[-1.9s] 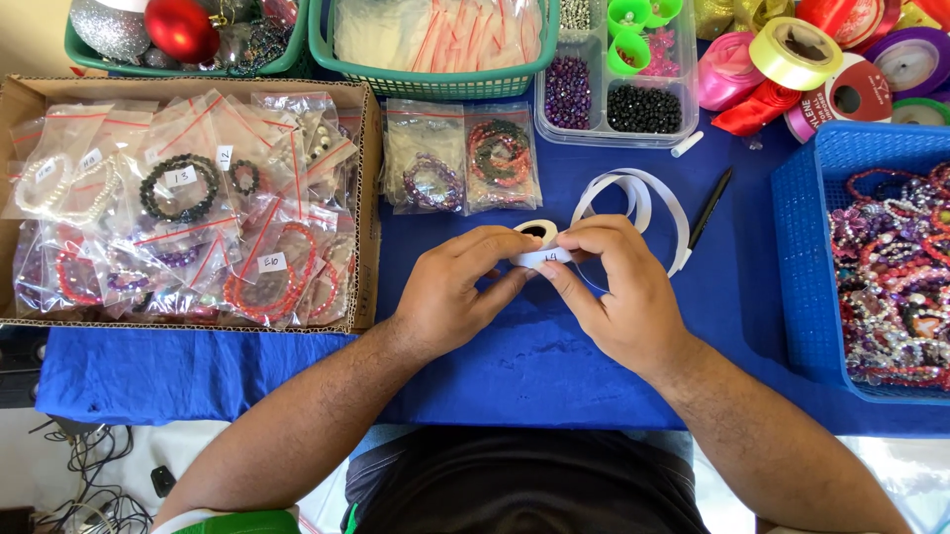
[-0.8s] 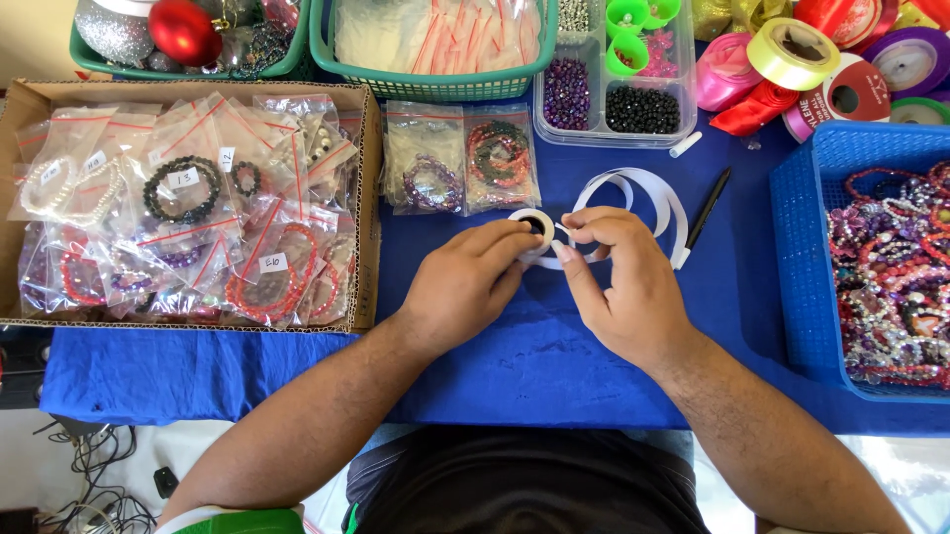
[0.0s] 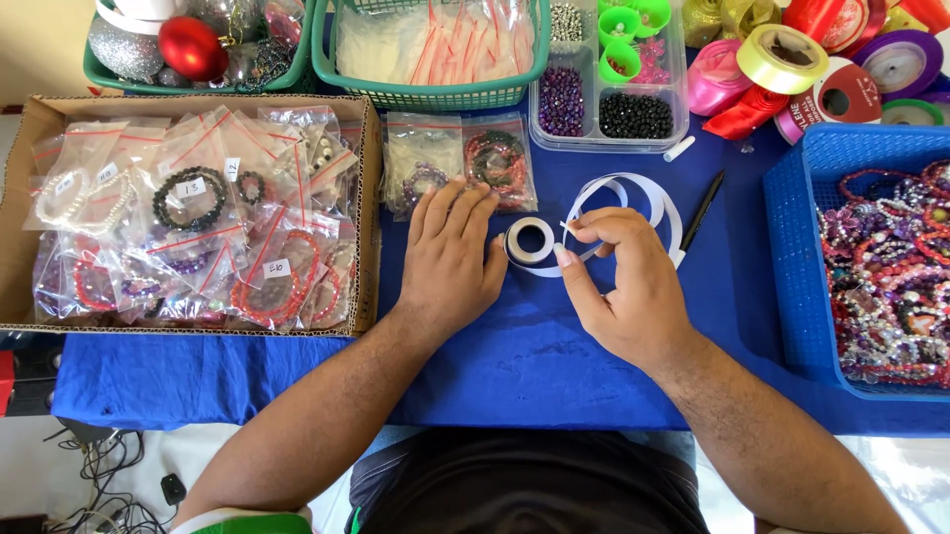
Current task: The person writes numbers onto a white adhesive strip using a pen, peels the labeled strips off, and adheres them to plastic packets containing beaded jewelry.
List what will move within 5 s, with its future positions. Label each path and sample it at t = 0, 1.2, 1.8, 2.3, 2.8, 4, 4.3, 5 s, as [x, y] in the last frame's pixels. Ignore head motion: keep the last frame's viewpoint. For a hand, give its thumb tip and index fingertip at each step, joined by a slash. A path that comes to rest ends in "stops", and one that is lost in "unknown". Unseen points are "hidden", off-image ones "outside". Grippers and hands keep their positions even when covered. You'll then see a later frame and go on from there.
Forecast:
white label tape roll: [530, 240] [530, 240] [530, 240] [530, 240] [530, 240] [527, 240] [524, 257] [536, 266]
packet with red and black bracelets: [496, 162] [523, 278] [530, 273] [528, 277] [406, 237] [144, 214] stops
white label marked 14: [566, 233] [531, 277] [536, 275] [531, 277] [408, 239] [143, 208] stops
left hand: [496, 241]/[490, 199] [504, 251]/[505, 213] [522, 289]/[512, 210] [520, 289]/[515, 209] [402, 247]/[375, 162] [513, 279]/[525, 243] [520, 283]/[522, 255] [536, 292]/[543, 250]
right hand: [563, 256]/[585, 233] [540, 282]/[557, 266] [557, 269]/[579, 221] [553, 277]/[576, 220] [565, 268]/[593, 209] [564, 271]/[558, 255] [564, 261]/[560, 242] [566, 288]/[559, 255]

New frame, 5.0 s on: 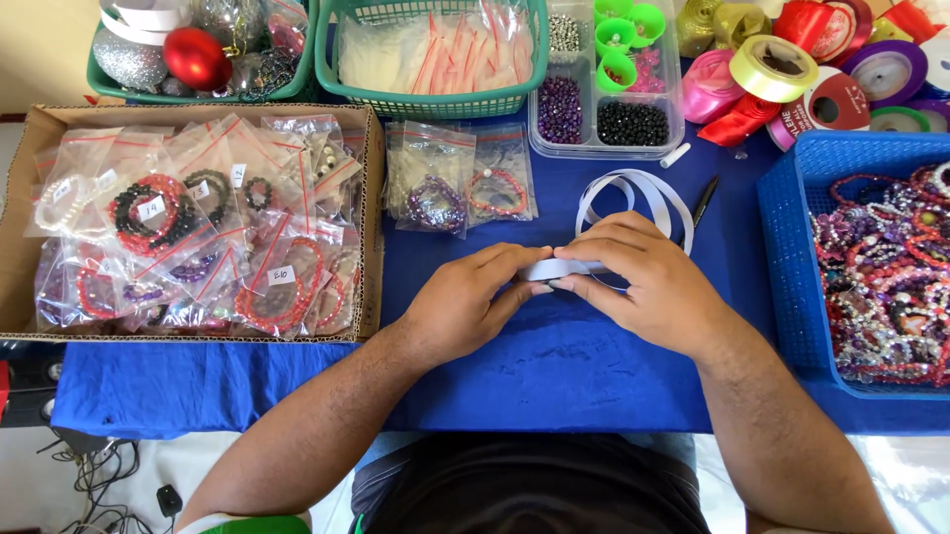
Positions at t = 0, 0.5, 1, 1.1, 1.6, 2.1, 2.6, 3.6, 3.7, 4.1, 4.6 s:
white label tape roll: [539, 268] [523, 252] [523, 250] [523, 251] [528, 254] [532, 257] stops
black pen with white end: [702, 205] [693, 227] [697, 191] [756, 139] [675, 276] [636, 301] [639, 296] [637, 297] [639, 299] [649, 295] [649, 303]
left hand: [539, 294]/[546, 252] [529, 273]/[537, 235] [525, 271]/[534, 233] [525, 272]/[534, 234] [528, 275]/[539, 234] [532, 281]/[539, 242] stops
right hand: [569, 291]/[562, 257] [698, 196]/[725, 175] [729, 167]/[743, 141] [746, 169]/[785, 100] [645, 241]/[612, 213] [581, 285]/[579, 268] [582, 277]/[579, 267] [579, 274]/[578, 263] [582, 279]/[579, 268] [594, 274]/[591, 264] [591, 281]/[592, 262]

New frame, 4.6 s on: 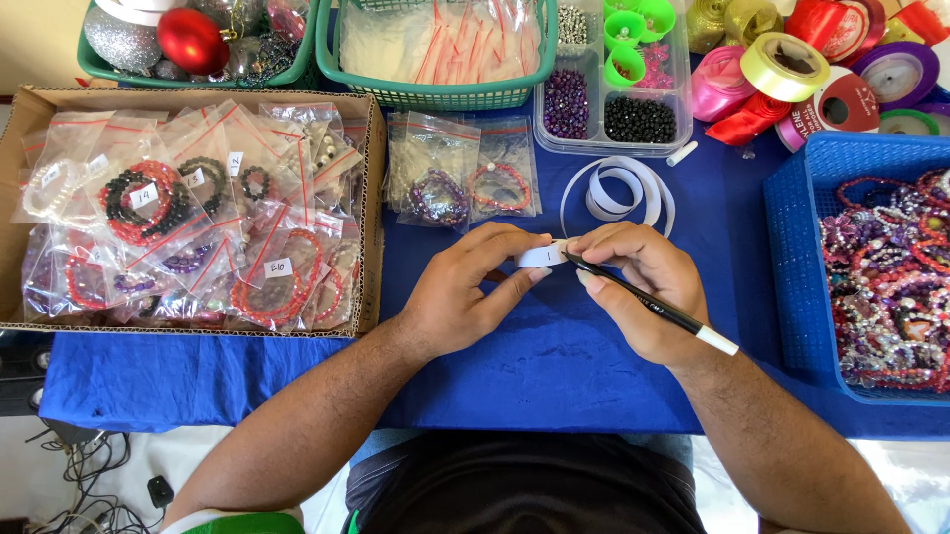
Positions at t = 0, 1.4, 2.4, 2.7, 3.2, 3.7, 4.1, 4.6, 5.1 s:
black pen with white end: [652, 303] [649, 299] [699, 215] [685, 228] [687, 207] stops
white label marked 15: [551, 255] [552, 258] [541, 247] [542, 245] [551, 255] [557, 254] [559, 249] [568, 250] [603, 227]
left hand: [536, 279]/[542, 244] [536, 281]/[546, 241] [530, 269]/[539, 230] [529, 270]/[539, 229] [530, 280]/[546, 240] [535, 279]/[546, 238] [534, 280]/[547, 237] [539, 275]/[545, 234] [542, 295]/[556, 263]
right hand: [592, 280]/[594, 260] [591, 279]/[589, 266] [713, 224]/[709, 167] [708, 224]/[704, 165] [545, 280]/[564, 235] [551, 265]/[566, 238] [553, 264]/[570, 243] [564, 257]/[575, 249] [601, 236]/[618, 217]

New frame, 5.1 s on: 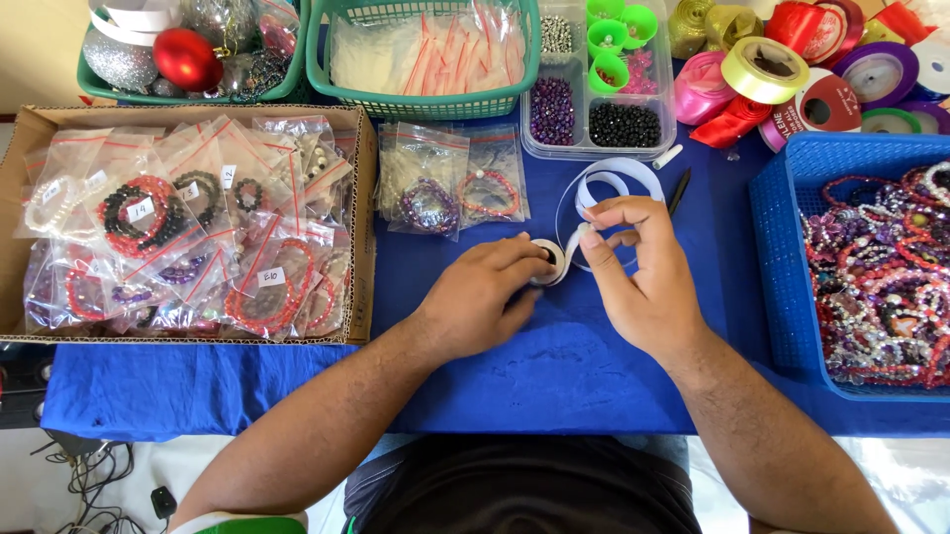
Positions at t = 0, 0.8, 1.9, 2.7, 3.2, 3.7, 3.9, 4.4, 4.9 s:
white label tape roll: [543, 263] [537, 262] [537, 262] [537, 262] [537, 262] [537, 262] [537, 263] [531, 273] [524, 270]
packet with red bead bracelet: [488, 188] [501, 208] [536, 270] [537, 268] [183, 212] [131, 215] stops
white label marked 15: [585, 228] [587, 240] [543, 270] [540, 265] [376, 243] [201, 219] [128, 209] stops
left hand: [534, 297]/[546, 265] [475, 213]/[483, 208] [523, 279]/[524, 240] [522, 272]/[520, 231] [167, 203]/[138, 144] [171, 193]/[89, 142] [423, 254]/[414, 212] [519, 292]/[526, 256] [521, 295]/[524, 255]
right hand: [589, 237]/[605, 218] [581, 246]/[599, 226] [560, 260]/[575, 234] [561, 274]/[577, 219] [578, 256]/[598, 205] [564, 259]/[573, 232] [538, 298]/[539, 266] [542, 292]/[538, 270] [551, 290]/[551, 257]

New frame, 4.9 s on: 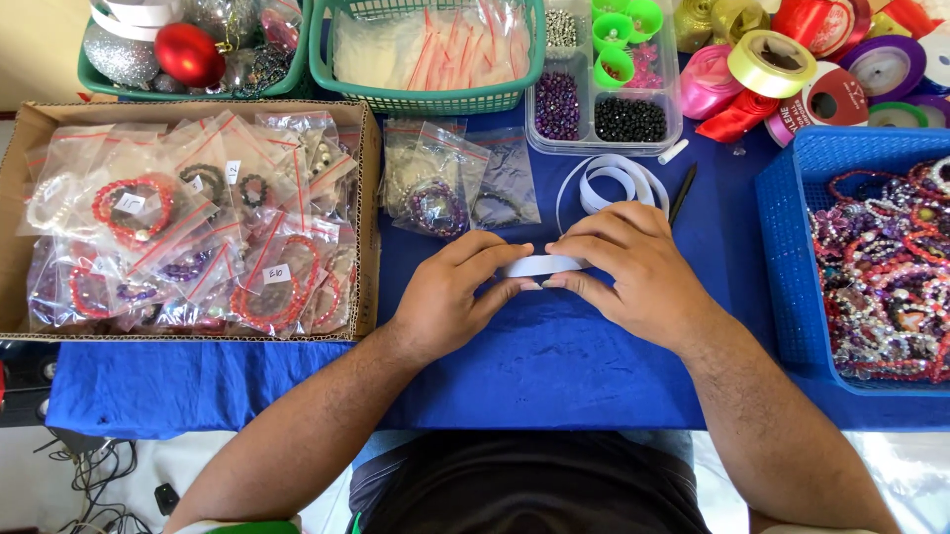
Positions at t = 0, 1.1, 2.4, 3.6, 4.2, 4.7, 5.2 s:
black pen with white end: [681, 199] [676, 220] [657, 286] [609, 310] [620, 305] [618, 310] [724, 263]
right hand: [556, 286]/[555, 253] [687, 209]/[701, 205] [603, 263]/[593, 256] [558, 286]/[563, 278] [567, 281]/[573, 276] [562, 287]/[568, 282] [681, 190]/[690, 177]

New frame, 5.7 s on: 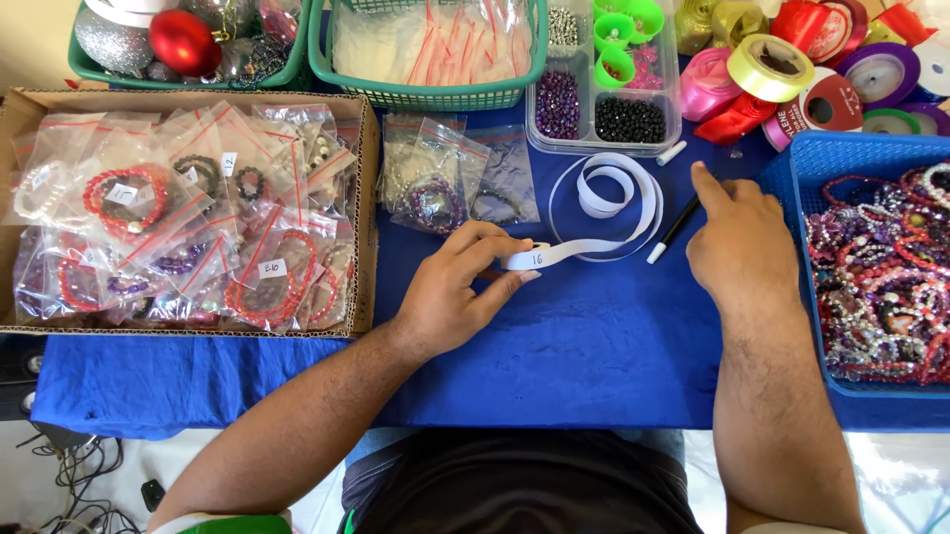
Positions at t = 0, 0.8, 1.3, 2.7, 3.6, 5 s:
white label tape roll: [521, 258] [527, 254] [528, 248] [528, 246] [532, 244] [576, 212]
packet with thin dark bracelet: [500, 181] [500, 181] [500, 181] [500, 181] [500, 181] [505, 209]
white label marked 16: [536, 258] [539, 257] [545, 252] [545, 250] [555, 247] [565, 206]
right hand: [712, 235]/[701, 170] [535, 276]/[554, 242] [541, 270]/[556, 241] [541, 267]/[558, 238] [550, 269]/[560, 257] [573, 246]/[573, 213]

